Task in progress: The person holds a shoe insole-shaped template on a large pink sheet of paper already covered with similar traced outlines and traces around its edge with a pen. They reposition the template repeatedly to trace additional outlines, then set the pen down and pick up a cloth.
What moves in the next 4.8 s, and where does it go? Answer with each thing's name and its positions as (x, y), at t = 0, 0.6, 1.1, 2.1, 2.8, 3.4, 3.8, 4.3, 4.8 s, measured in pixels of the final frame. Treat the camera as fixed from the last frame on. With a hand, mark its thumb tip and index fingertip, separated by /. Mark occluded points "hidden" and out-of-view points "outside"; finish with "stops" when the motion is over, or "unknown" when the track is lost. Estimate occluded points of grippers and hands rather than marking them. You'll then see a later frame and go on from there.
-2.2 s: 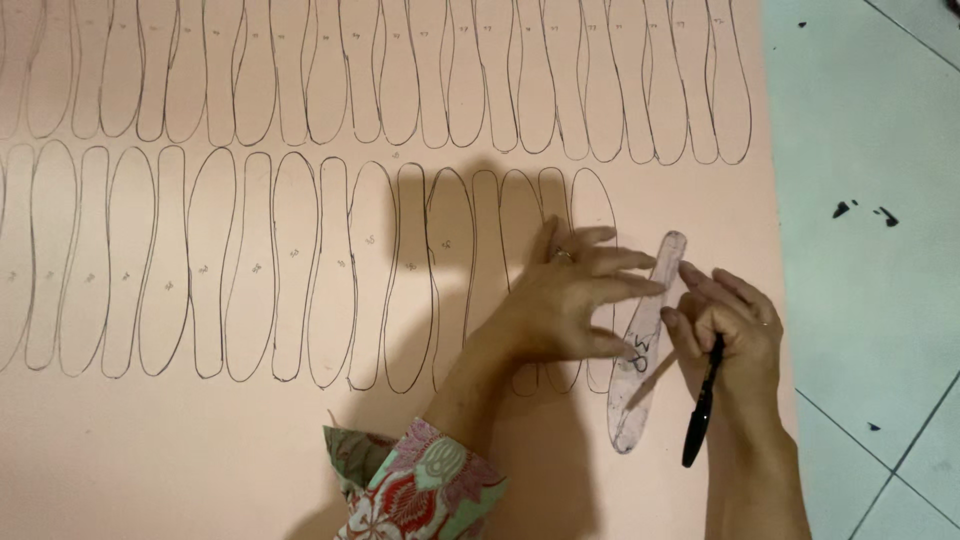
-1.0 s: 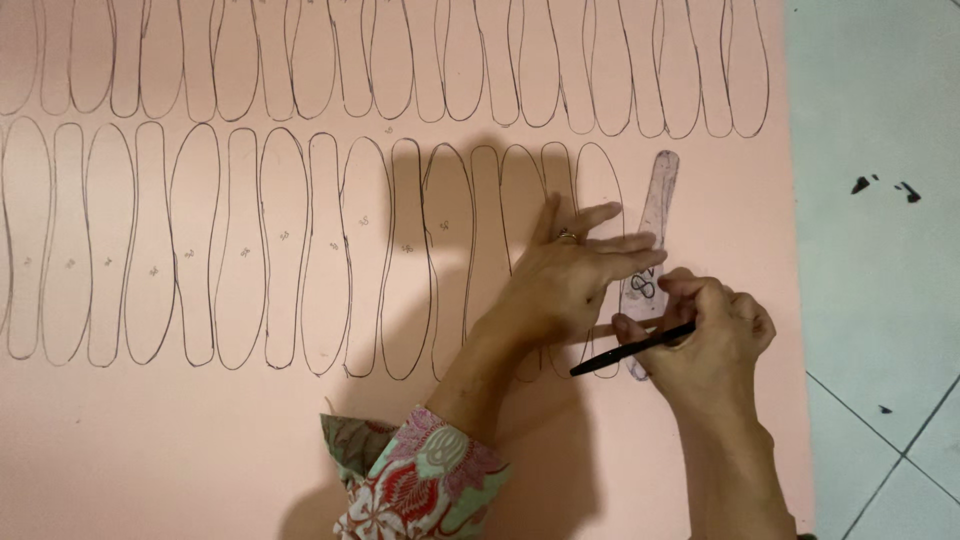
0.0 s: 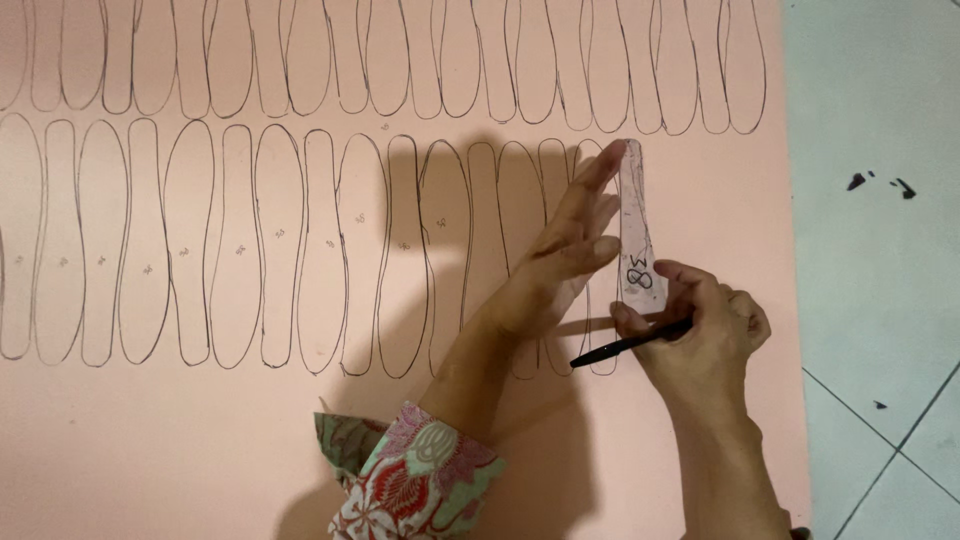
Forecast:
insole-shaped template marked 38: (638, 258) (645, 258) (657, 260) (647, 263) stops
black pen: (634, 341) (657, 347) (689, 315) (646, 320) (644, 321) (643, 319) (642, 316) stops
left hand: (622, 251)/(622, 148) (625, 255)/(619, 163) (635, 296)/(639, 220) (643, 304)/(634, 218) (635, 303)/(637, 224) (650, 308)/(640, 224) (651, 310)/(642, 226) (651, 310)/(642, 226) (653, 298)/(641, 223)
right hand: (614, 320)/(661, 278) (652, 302)/(662, 295) (685, 303)/(689, 264) (654, 299)/(668, 270) (657, 295)/(665, 273) (659, 292)/(659, 269) stops

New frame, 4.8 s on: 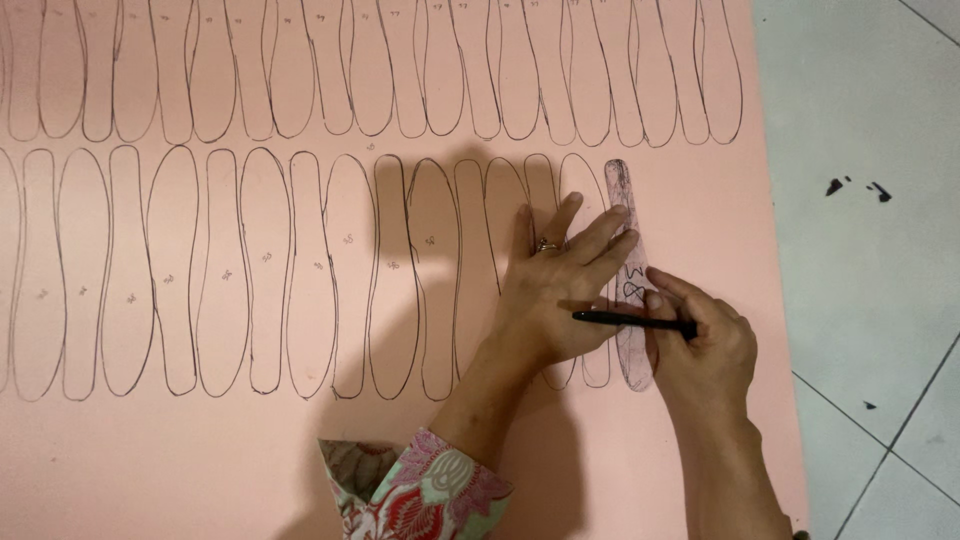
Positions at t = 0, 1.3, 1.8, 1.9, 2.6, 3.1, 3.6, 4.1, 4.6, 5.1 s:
black pen: (636, 321) (643, 319) (686, 321) (720, 327) (813, 394) (718, 390) (733, 390) (733, 392) (718, 384) (770, 374)
left hand: (642, 307)/(627, 234) (631, 300)/(631, 235) (628, 312)/(629, 236) (624, 313)/(627, 239) (624, 313)/(626, 239) (624, 313)/(626, 237) (624, 312)/(628, 238) (623, 313)/(627, 237) (626, 311)/(631, 242) (607, 233)/(570, 275)
right hand: (648, 295)/(648, 276) (649, 295)/(650, 282) (677, 286)/(664, 279) (695, 285)/(675, 281) (749, 297)/(727, 283) (718, 283)/(721, 278) (727, 285)/(715, 277) (716, 282)/(703, 272) (703, 282)/(696, 269) (769, 290)/(761, 277)

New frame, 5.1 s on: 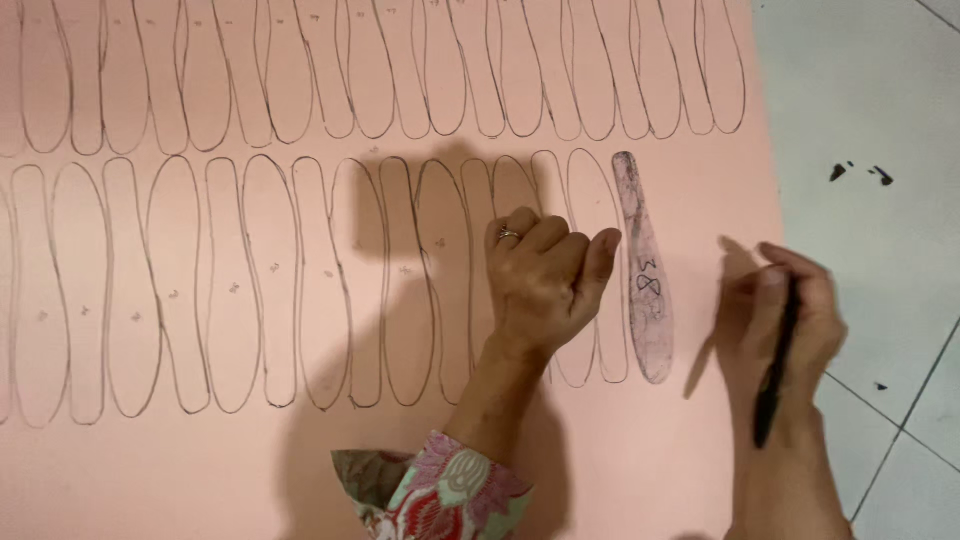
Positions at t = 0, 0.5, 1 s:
black pen: (777, 360) (761, 522) outside
left hand: (616, 228)/(579, 271) (600, 216)/(574, 275) (612, 253)/(563, 306)
right hand: (773, 277)/(765, 264) (830, 499)/(825, 476) outside

